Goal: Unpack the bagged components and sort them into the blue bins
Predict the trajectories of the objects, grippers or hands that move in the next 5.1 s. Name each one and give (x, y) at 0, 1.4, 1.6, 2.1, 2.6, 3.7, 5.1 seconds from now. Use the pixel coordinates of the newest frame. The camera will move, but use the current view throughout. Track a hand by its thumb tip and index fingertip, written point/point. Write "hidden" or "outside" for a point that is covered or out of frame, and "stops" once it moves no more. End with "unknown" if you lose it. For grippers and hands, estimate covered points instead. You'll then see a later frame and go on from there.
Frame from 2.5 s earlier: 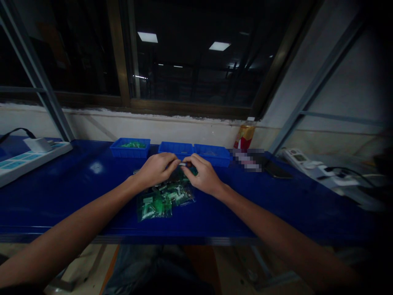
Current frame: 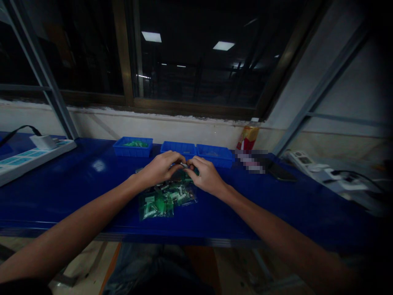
right hand: (186, 169)/(187, 169) (185, 167)/(184, 162) (187, 165)/(185, 164) (186, 167)/(185, 161) (189, 164)/(187, 166) (187, 166)/(186, 162) (189, 163)/(187, 167)

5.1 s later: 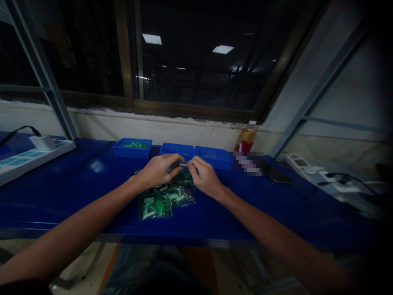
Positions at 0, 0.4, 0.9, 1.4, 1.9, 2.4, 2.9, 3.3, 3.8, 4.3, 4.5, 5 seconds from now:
small silver metal cylinder: (183, 165) (183, 166) (185, 166) (184, 166) (184, 166) (183, 164) (179, 163) (185, 149) hidden hidden hidden hidden
small silver metal cylinder: hidden hidden hidden hidden hidden hidden hidden hidden (146, 171) (186, 166) (190, 167) (193, 164)
left hand: (181, 168)/(184, 163) (181, 167)/(184, 164) (182, 166)/(182, 166) (183, 168)/(186, 157) (182, 164)/(178, 170) (180, 163)/(183, 163) (176, 159)/(178, 162) (151, 168)/(151, 167) (142, 167)/(146, 171) (184, 164)/(187, 161) (189, 163)/(191, 159) (191, 163)/(189, 164)
right hand: (188, 165)/(186, 169) (188, 165)/(188, 173) (186, 168)/(185, 166) (187, 166)/(186, 169) (186, 169)/(184, 165) (185, 166)/(184, 167) (180, 165)/(180, 162) (187, 150)/(189, 150) (197, 176)/(193, 167) (188, 171)/(186, 168) (192, 169)/(190, 168) (193, 166)/(191, 163)

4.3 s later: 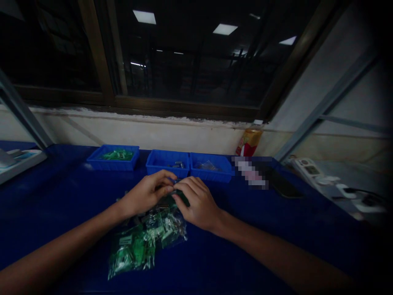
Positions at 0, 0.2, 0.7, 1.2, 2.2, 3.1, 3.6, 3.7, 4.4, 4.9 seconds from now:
small silver metal cylinder: (174, 188) (179, 189) (182, 186) (174, 187) (177, 191) (174, 189) (175, 192) stops
left hand: (171, 186)/(175, 179) (177, 185)/(180, 177) (178, 187)/(178, 185) (175, 195)/(176, 184) (174, 196)/(175, 186) (172, 193)/(174, 185) (171, 189)/(166, 191) (171, 190)/(166, 193) (172, 194)/(174, 186) (172, 194)/(172, 191)
right hand: (176, 195)/(173, 190) (180, 192)/(179, 189) (182, 190)/(180, 184) (179, 192)/(177, 192) (180, 192)/(183, 201) (180, 192)/(181, 199) (176, 199)/(175, 192) (177, 198)/(175, 192) (178, 197)/(180, 194) (179, 196)/(181, 199)

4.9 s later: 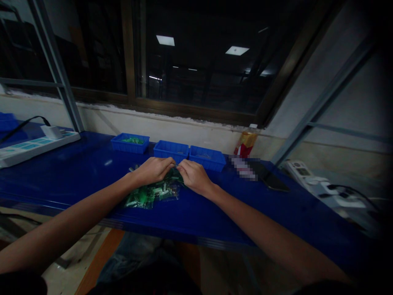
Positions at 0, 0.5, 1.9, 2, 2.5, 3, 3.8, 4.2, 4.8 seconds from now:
small silver metal cylinder: (176, 166) (176, 166) (177, 163) (178, 164) (174, 163) (171, 162) (167, 152) (167, 156) (168, 157)
left hand: (173, 166)/(173, 166) (172, 164)/(172, 164) (174, 166)/(177, 159) (174, 166)/(176, 160) (172, 162)/(171, 164) (169, 160)/(167, 163) (166, 154)/(168, 152) (164, 154)/(165, 160) (165, 154)/(166, 157)
right hand: (178, 167)/(179, 172) (181, 165)/(179, 167) (180, 164)/(180, 169) (180, 163)/(180, 171) (174, 171)/(177, 165) unknown

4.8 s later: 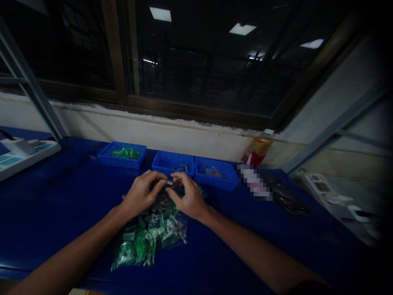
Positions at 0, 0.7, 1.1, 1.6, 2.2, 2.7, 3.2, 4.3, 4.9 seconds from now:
small silver metal cylinder: (170, 183) (189, 167) hidden hidden hidden hidden hidden hidden hidden
small silver metal cylinder: hidden (126, 191) (129, 180) (173, 188) (178, 182) (176, 185) (179, 183) stops
left hand: (166, 181)/(167, 181) (120, 198)/(128, 188) (130, 182)/(133, 181) (173, 182)/(167, 193) (176, 185)/(178, 180) (176, 183)/(172, 188) (177, 186)/(176, 181) (176, 184)/(174, 183) (177, 184)/(172, 186)
right hand: (170, 188)/(170, 178) (188, 169)/(192, 168) (179, 187)/(180, 178) (174, 194)/(173, 189) (180, 185)/(179, 187) (178, 189)/(176, 188) (180, 188)/(180, 184) (178, 191)/(180, 179) (181, 189)/(180, 192)

